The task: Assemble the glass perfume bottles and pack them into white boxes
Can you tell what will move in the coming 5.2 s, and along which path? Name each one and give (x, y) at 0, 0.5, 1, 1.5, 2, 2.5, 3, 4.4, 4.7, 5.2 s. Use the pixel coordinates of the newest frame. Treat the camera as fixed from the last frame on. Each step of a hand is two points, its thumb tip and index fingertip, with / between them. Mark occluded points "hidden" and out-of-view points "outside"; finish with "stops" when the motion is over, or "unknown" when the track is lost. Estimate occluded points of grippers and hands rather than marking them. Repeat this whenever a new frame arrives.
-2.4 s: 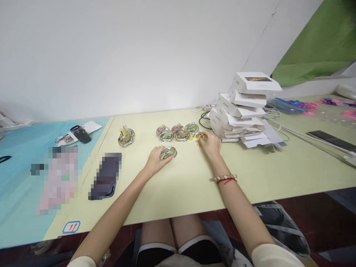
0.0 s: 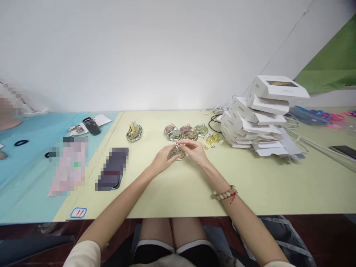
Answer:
green glass perfume bottle: (176, 154) (176, 154) (177, 154) (176, 153) (176, 153) (178, 152) (178, 153) (161, 145) (139, 138) (139, 138)
silver bottle cap: hidden hidden hidden hidden hidden hidden (206, 140) (162, 139) (137, 131) (138, 129)
left hand: (180, 156)/(179, 148) (180, 156)/(180, 148) (181, 156)/(180, 147) (181, 156)/(180, 149) (180, 156)/(180, 150) (181, 156)/(179, 149) (180, 155)/(180, 149) (163, 146)/(160, 142) (141, 139)/(137, 134) (165, 146)/(162, 137)
right hand: (179, 147)/(177, 144) (178, 148)/(178, 144) (178, 148)/(179, 146) (178, 148)/(178, 145) (179, 147)/(179, 142) (219, 138)/(215, 134) (205, 140)/(205, 136) (179, 150)/(179, 139) (186, 145)/(183, 143) (189, 143)/(196, 128)

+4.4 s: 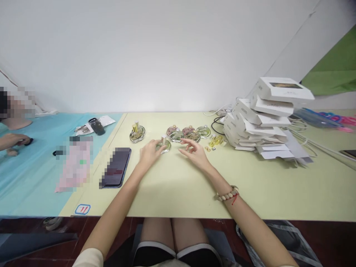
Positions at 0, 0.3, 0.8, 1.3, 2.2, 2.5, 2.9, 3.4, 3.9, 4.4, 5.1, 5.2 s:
green glass perfume bottle: (164, 146) (142, 139) stops
amber glass perfume bottle: (192, 137) (192, 137) (192, 138) (192, 142) (185, 152) stops
silver bottle cap: (164, 140) (140, 131) stops
small gold spray nozzle: hidden hidden hidden hidden (205, 145) (205, 144) (193, 138) (187, 143) (186, 146) stops
left hand: (165, 147)/(162, 143) (143, 139)/(140, 135) (167, 147)/(164, 137) (184, 159)/(181, 145) (178, 154)/(179, 148) (178, 154)/(179, 148) (181, 155)/(179, 150) (181, 155)/(179, 149) (181, 155)/(179, 149) (181, 155)/(180, 149) (181, 155)/(180, 146) (182, 156)/(182, 143)
right hand: (181, 150)/(181, 140) (188, 146)/(185, 144) (191, 144)/(198, 129) (192, 147)/(192, 138) (207, 148)/(205, 145) (208, 146)/(205, 144) (194, 142)/(194, 135) (189, 147)/(187, 139) (186, 148)/(185, 138) (184, 149)/(183, 139) (212, 144)/(212, 139) (213, 144)/(213, 139)

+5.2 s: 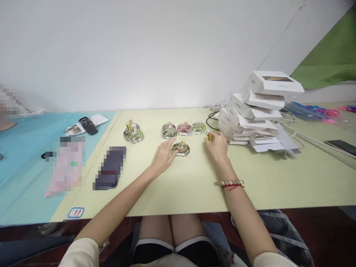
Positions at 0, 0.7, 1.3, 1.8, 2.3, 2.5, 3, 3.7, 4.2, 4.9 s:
amber glass perfume bottle: (181, 149) (180, 149) (181, 149) (181, 149) (181, 149) (180, 149) (180, 149) (136, 138) stops
gold bottle cap: (209, 136) (192, 131) (193, 137) (190, 140) (184, 140) (183, 141) (182, 142) (134, 134) stops
left hand: (177, 152)/(177, 140) (183, 159)/(187, 145) (182, 159)/(188, 150) (182, 159)/(188, 150) (181, 158)/(187, 150) (181, 158)/(186, 150) (181, 157)/(181, 147) (140, 142)/(135, 134) (169, 150)/(167, 141) (167, 146)/(162, 135)
right hand: (208, 139)/(208, 134) (195, 132)/(194, 126) (194, 133)/(187, 134) (185, 140)/(182, 134) (185, 139)/(179, 135) (182, 143)/(177, 139) (180, 145)/(177, 143) (184, 142)/(184, 133) (173, 145)/(171, 138) (173, 145)/(174, 145)

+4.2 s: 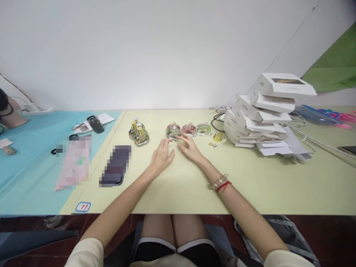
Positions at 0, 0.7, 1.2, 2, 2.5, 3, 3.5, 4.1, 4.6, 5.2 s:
green glass perfume bottle: (175, 133) (178, 138) (176, 145) (176, 145) (178, 146) stops
small silver spray nozzle: hidden hidden hidden hidden hidden hidden (191, 141) (191, 141) (199, 142) (199, 142)
left hand: (173, 150)/(171, 141) (171, 146)/(166, 135) (172, 147)/(169, 138) (176, 149)/(173, 142) stops
right hand: (178, 145)/(175, 138) (177, 146)/(178, 146) (191, 140)/(190, 142) (190, 145)/(190, 145) (201, 143)/(198, 140) (194, 143)/(194, 137) (191, 143)/(191, 142) (194, 145)/(189, 140) (206, 141)/(213, 132) (219, 142)/(217, 136)

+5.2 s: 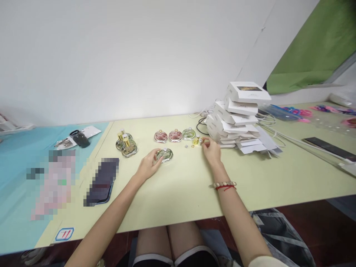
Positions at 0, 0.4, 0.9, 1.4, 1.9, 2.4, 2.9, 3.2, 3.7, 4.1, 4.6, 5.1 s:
small silver spray nozzle: (186, 146) (184, 147) (172, 146) (169, 150) (169, 150) (169, 150) (170, 150) (171, 151) (170, 152) (170, 151) (171, 152) hidden
silver bottle cap: hidden hidden hidden hidden hidden hidden hidden hidden hidden hidden (197, 140) (173, 148)
right hand: (204, 145)/(203, 139) (186, 147)/(187, 144) (174, 148)/(172, 143) (170, 152)/(169, 149) (170, 153)/(170, 138) (170, 153)/(169, 141) (171, 153)/(168, 145) (178, 145)/(177, 137) (194, 144)/(198, 138) (197, 141)/(203, 135) (199, 141)/(199, 138) (177, 146)/(174, 140)

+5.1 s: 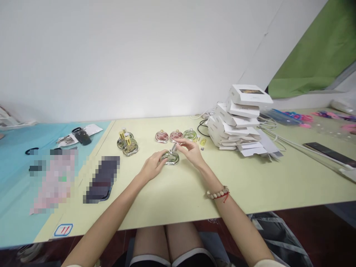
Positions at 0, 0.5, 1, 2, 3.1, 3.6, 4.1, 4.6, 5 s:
green glass perfume bottle: (170, 158) (171, 159) (159, 154) (135, 146) stops
pink glass perfume bottle: (176, 136) (176, 136) (176, 136) (176, 136) (169, 155) stops
light green glass perfume bottle: (190, 134) (190, 134) (190, 134) (190, 134) (190, 134) (189, 135) (176, 139) stops
silver bottle cap: (174, 148) (173, 150) (159, 147) (134, 139) stops
small gold spray nozzle: hidden hidden hidden hidden (194, 147) (194, 147) (194, 147) (190, 148) (171, 148)
left hand: (167, 160)/(169, 152) (168, 160)/(169, 152) (156, 157)/(154, 153) (137, 148)/(128, 140) (166, 160)/(164, 150) (166, 161)/(165, 155) stops
right hand: (178, 146)/(176, 140) (172, 152)/(170, 146) (173, 148)/(173, 139) (187, 145)/(187, 136) (174, 164)/(174, 158) (191, 136)/(193, 131) (209, 128)/(205, 126) (189, 149)/(188, 149) (172, 147)/(170, 145)

